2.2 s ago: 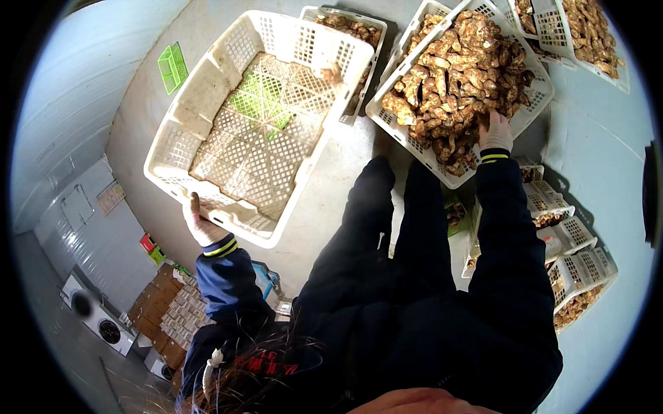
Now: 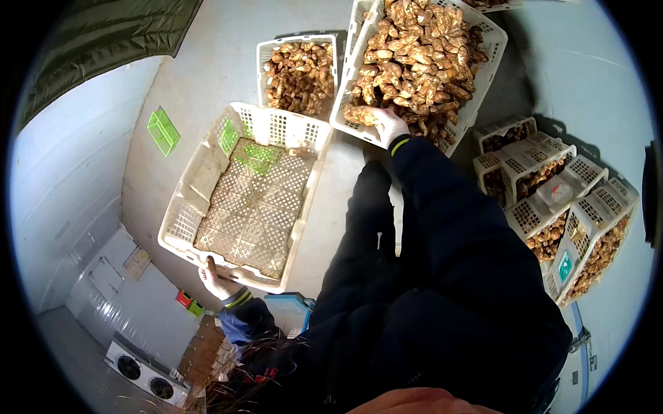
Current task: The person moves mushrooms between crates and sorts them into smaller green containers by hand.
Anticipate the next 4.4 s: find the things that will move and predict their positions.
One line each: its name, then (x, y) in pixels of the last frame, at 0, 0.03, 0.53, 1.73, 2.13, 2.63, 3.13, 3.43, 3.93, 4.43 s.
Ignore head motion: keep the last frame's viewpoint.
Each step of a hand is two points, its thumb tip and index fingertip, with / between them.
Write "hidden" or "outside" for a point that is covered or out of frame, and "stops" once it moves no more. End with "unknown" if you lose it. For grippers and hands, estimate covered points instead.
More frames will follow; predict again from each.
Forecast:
empty large white crate: (249, 199) (246, 203) (248, 198) (265, 172) (429, 86) (433, 78) stops
handful of brown mushrooms: hidden hidden hidden (360, 133) (484, 128) hidden hidden hidden (442, 37) (441, 40)
left hand: (209, 262)/(209, 260) (209, 265)/(209, 262) (211, 263)/(211, 262) (207, 306)/(192, 299) (304, 101)/(297, 91) (350, 195)/(347, 190) (346, 214)/(347, 208) (335, 213)/(341, 210) (348, 227)/(350, 224) (363, 241)/(364, 237)
right hand: (371, 124)/(363, 111) (375, 123)/(365, 111) (379, 96)/(383, 72) (459, 95)/(436, 91) (515, 148)/(518, 135) (482, 119)/(488, 119) (461, 122)/(469, 115) (470, 110)/(474, 104) (458, 100)/(463, 95) (445, 51)/(445, 31)

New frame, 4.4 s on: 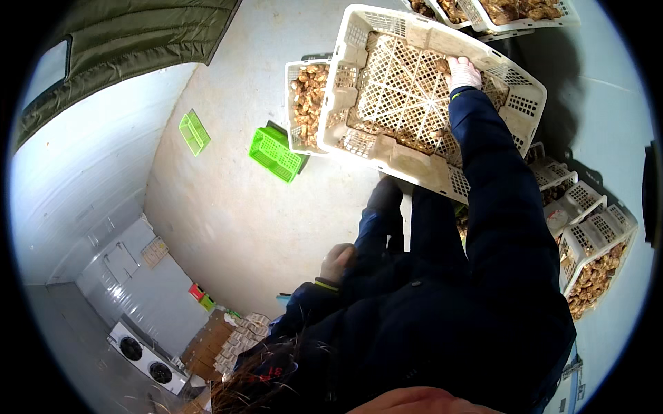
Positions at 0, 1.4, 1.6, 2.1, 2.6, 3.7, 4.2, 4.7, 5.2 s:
small green basket: (277, 153) (277, 153) (277, 153) (277, 153) (277, 153) (296, 151) (337, 188) (411, 236) (412, 240)
handful of brown mushrooms: (444, 67) (403, 112) (402, 148) (346, 227) (356, 260) (414, 279) (406, 265) hidden hidden
small brown mushroom: hidden hidden hidden hidden hidden hidden hidden (408, 284) (406, 262)
left hand: (351, 252)/(354, 249) (363, 237)/(367, 236) (349, 221)/(354, 212) (332, 234)/(342, 220) (355, 261)/(361, 256) (305, 172)/(296, 157) (344, 189)/(341, 185) (387, 231)/(391, 232) (403, 215)/(406, 212)
right hand: (449, 78)/(449, 58) (411, 118)/(397, 98) (407, 161)/(407, 127) (343, 240)/(356, 214) (348, 270)/(362, 253) (412, 279)/(421, 274) (401, 266)/(412, 263) (405, 256)/(417, 257) (411, 269)/(411, 271)

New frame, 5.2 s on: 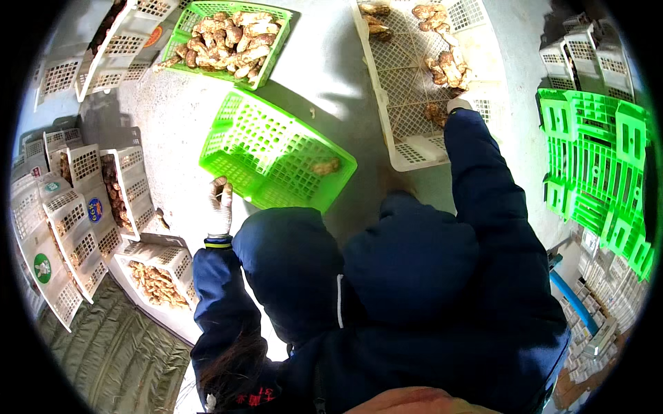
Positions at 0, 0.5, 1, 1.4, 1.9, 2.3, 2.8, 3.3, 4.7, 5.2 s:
small brown mushroom: (436, 113) (290, 156) (300, 149) (300, 149) hidden hidden hidden hidden hidden hidden
left hand: (228, 186)/(224, 180) (213, 203)/(212, 199) (205, 220)/(203, 217) (295, 171)/(288, 149) (312, 182)/(299, 177) (309, 178)/(297, 172) (297, 177)/(281, 175) (273, 161)/(266, 155) (278, 158)/(267, 147) (297, 121)/(300, 113)
right hand: (447, 101)/(455, 99) (303, 154)/(290, 129) (365, 27)/(365, 24) (359, 10)/(363, 2) (396, 38)/(389, 32) (382, 85)/(374, 66) (425, 17)/(417, 8) (432, 21)/(431, 9) (375, 30)/(376, 22) (372, 39)/(364, 23)

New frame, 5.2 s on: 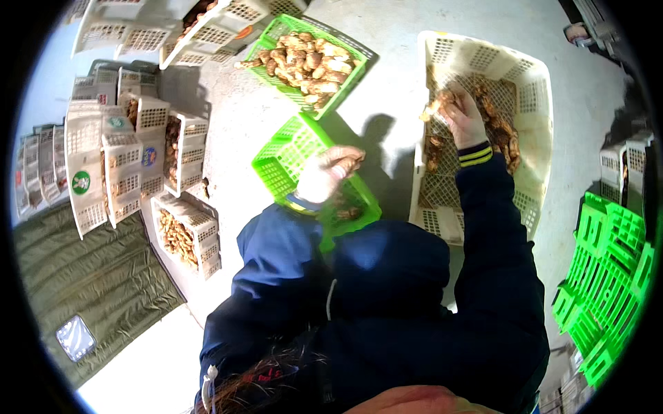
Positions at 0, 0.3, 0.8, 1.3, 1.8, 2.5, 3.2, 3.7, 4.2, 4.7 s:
thick brown mushroom: (439, 105) (382, 120) (363, 130) (340, 132) (302, 154) (337, 154) (299, 175) (304, 201) hidden hidden
brown mushroom: hidden hidden hidden hidden hidden hidden hidden (493, 140) (469, 159) (335, 191)
left hand: (352, 161)/(359, 154) (378, 140)/(384, 135) (360, 143)/(368, 140) (339, 144)/(360, 153) (301, 164)/(323, 181) (343, 170)/(359, 164) (297, 183)/(308, 196) (312, 215)/(311, 200) (318, 213)/(322, 203) (313, 205)/(316, 197)
right hand: (447, 106)/(446, 87) (395, 129)/(383, 95) (395, 122)/(382, 108) (357, 129)/(346, 112) (514, 123)/(507, 110) (337, 128)/(331, 141) (536, 167)/(529, 162) (484, 153)/(491, 138) (480, 158)/(476, 144) (342, 193)/(331, 174)

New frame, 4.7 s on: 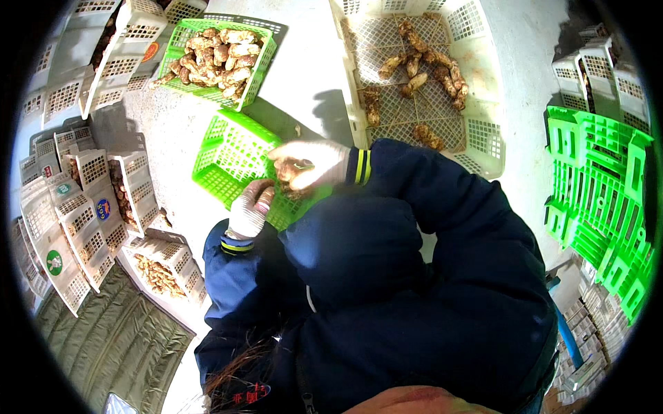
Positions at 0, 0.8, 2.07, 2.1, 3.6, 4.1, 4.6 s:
small green basket: (251, 164) (261, 171) (261, 170) (264, 167) (216, 172) (437, 14) (408, 17)
small green basket: hidden hidden hidden hidden (249, 227) (256, 156) (221, 214)
left hand: (271, 193)/(271, 183) (238, 193)/(241, 188) (205, 220)/(210, 210) (212, 214)/(217, 205) (213, 213)/(213, 213) (244, 198)/(249, 199) (224, 256)/(223, 258)
right hand: (294, 170)/(278, 155) (447, 93)/(452, 89) (291, 128)/(283, 115) (293, 130)/(286, 116) (265, 135)/(270, 117) (489, 45)/(489, 45) (460, 38)/(461, 38)

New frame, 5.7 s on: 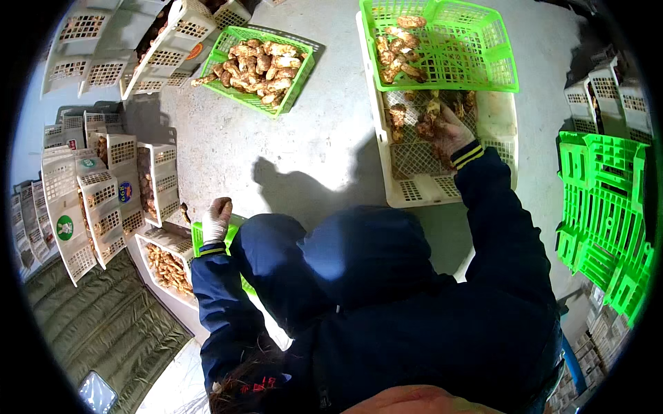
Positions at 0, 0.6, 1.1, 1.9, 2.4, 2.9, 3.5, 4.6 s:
small green basket: (228, 240) (227, 234) (245, 238) (231, 298) stops
few dark brown mushrooms: (431, 122) (447, 117) (278, 131) (358, 117) (137, 214) (61, 159) (55, 74) hidden
left hand: (229, 204)/(228, 200) (223, 238)/(211, 239) (262, 273)/(263, 275) (234, 303)/(234, 300) (146, 304)/(147, 301) (132, 314)/(132, 312) (50, 217)/(53, 213) (46, 178)/(48, 181)
right hand: (437, 120)/(428, 104) (447, 127)/(440, 108) (276, 131)/(271, 129) (349, 120)/(343, 119) (133, 215)/(141, 213) (59, 160)/(65, 158) (53, 77)/(54, 78) (51, 111)/(54, 109)

